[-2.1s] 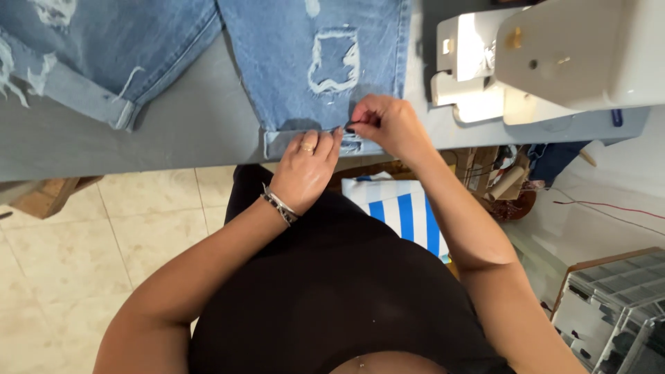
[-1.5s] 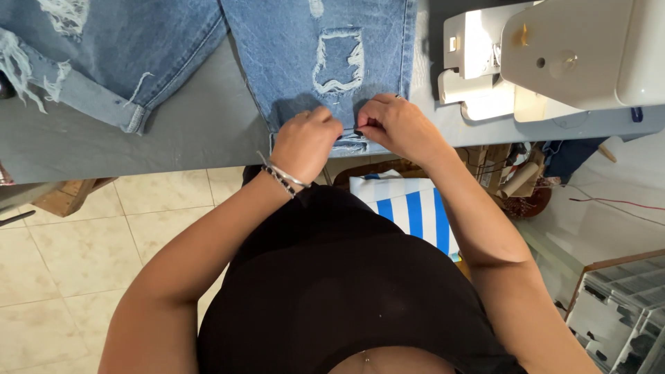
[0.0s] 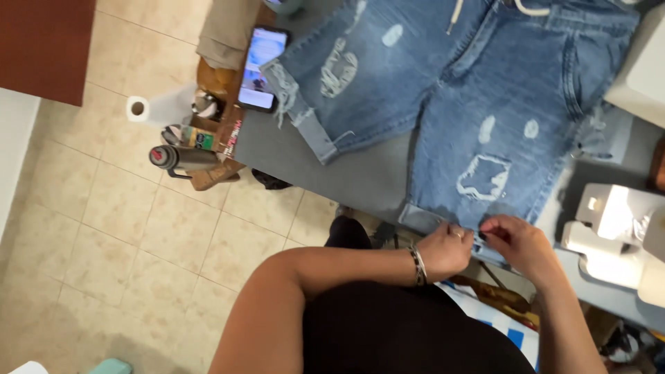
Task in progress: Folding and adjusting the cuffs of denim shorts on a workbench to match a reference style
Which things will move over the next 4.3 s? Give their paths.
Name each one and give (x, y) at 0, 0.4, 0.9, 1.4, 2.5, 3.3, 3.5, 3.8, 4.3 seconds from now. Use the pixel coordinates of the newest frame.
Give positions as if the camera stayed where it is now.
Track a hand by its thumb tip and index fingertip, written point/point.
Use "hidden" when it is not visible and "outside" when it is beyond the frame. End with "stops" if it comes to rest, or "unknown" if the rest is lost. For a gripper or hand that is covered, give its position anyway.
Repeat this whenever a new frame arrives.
ripped blue denim shorts: (449, 96) (448, 96) (444, 106) (443, 98) (417, 147) (415, 152) (414, 147) stops
black sequined pincushion: hidden hidden hidden hidden (377, 45) (377, 42) (446, 28) (488, 159) (462, 150)
left hand: (459, 249)/(460, 245) (468, 260)/(463, 253) (473, 270)/(473, 256) (467, 271)/(472, 265) (479, 289)/(475, 266) (467, 268)/(468, 256) (463, 268)/(469, 250) (464, 259)/(469, 248) (464, 261)/(466, 252)
right hand: (490, 239)/(483, 234) (486, 210)/(485, 203) outside outside (443, 147)/(432, 138) (408, 55)/(397, 21) (467, 71)/(491, 17) (478, 193)/(493, 159) (463, 183)/(474, 154)

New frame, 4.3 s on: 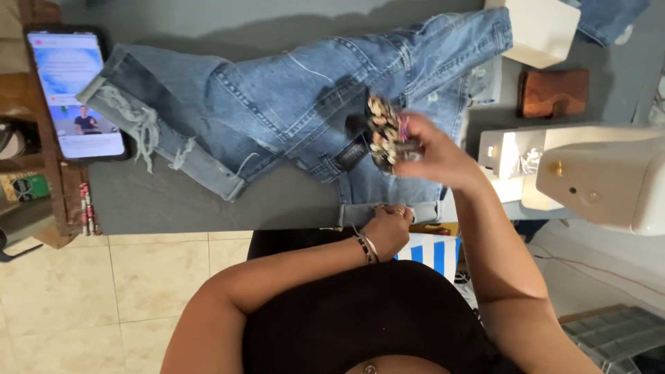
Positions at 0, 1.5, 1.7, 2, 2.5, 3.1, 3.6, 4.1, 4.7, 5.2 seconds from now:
ripped blue denim shorts: (317, 114) (347, 73) (343, 65) (324, 63) (318, 75) (315, 78) (340, 123) (341, 129) (349, 133) (356, 141)
black sequined pincushion: (384, 133) hidden outside (386, 93) (374, 103) stops
thin metal sewing pin: hidden hidden hidden hidden hidden hidden hidden (419, 195) (409, 196) (405, 195)
left hand: (402, 222)/(400, 212) (413, 219)/(409, 211) (408, 217)/(406, 206) (401, 219)/(401, 208) (395, 215)/(402, 196) (393, 212)/(400, 196) (401, 207)/(406, 199) (384, 192)/(385, 192) (378, 194)/(380, 189) (387, 212)/(392, 199)

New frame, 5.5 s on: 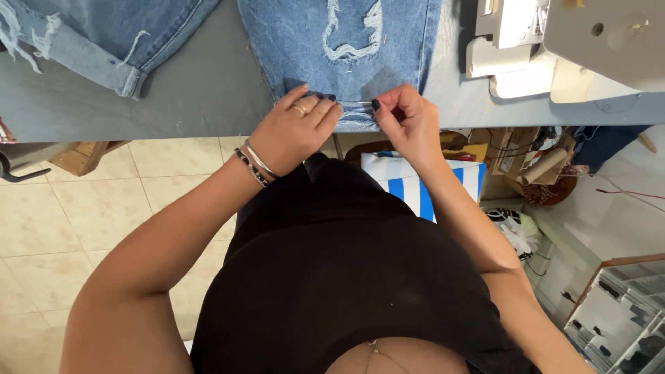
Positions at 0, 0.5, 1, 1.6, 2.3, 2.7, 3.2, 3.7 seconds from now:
left hand: (330, 114)/(339, 106) (339, 104)/(341, 97) (339, 109)/(342, 100) (352, 110)/(357, 101) (348, 107)/(353, 100) (336, 104)/(339, 102) (343, 101)/(344, 103) (345, 99)/(343, 107)
right hand: (377, 106)/(381, 108) (374, 105)/(376, 109) (375, 107)/(378, 111) (371, 110)/(371, 114) (370, 106)/(363, 107) stops

